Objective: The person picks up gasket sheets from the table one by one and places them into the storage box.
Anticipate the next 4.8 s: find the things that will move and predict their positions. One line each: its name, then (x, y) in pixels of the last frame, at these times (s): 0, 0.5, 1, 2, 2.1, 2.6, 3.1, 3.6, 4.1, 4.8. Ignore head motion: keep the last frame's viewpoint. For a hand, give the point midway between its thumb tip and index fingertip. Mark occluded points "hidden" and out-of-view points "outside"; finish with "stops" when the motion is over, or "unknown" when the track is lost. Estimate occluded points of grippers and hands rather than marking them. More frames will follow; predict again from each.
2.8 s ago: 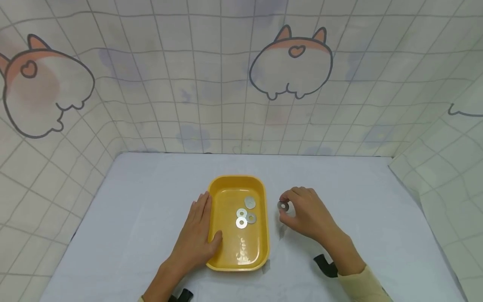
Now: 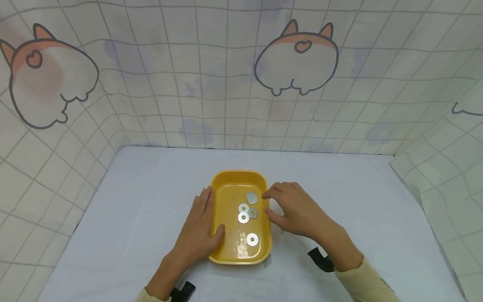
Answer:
right hand: (263, 204) (275, 202) (281, 200) (287, 203) (287, 203) (287, 204) (286, 204) (286, 203) (281, 203) (286, 207)

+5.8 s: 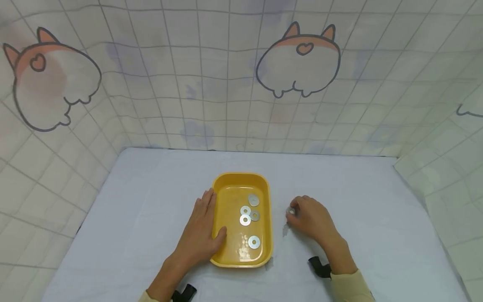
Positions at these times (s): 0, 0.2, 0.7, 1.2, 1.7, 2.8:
silver metal washer: (291, 211) (290, 209) (287, 208) (284, 206) (274, 204) (259, 204)
right hand: (288, 209) (287, 208) (283, 207) (280, 205) (270, 204) (256, 204)

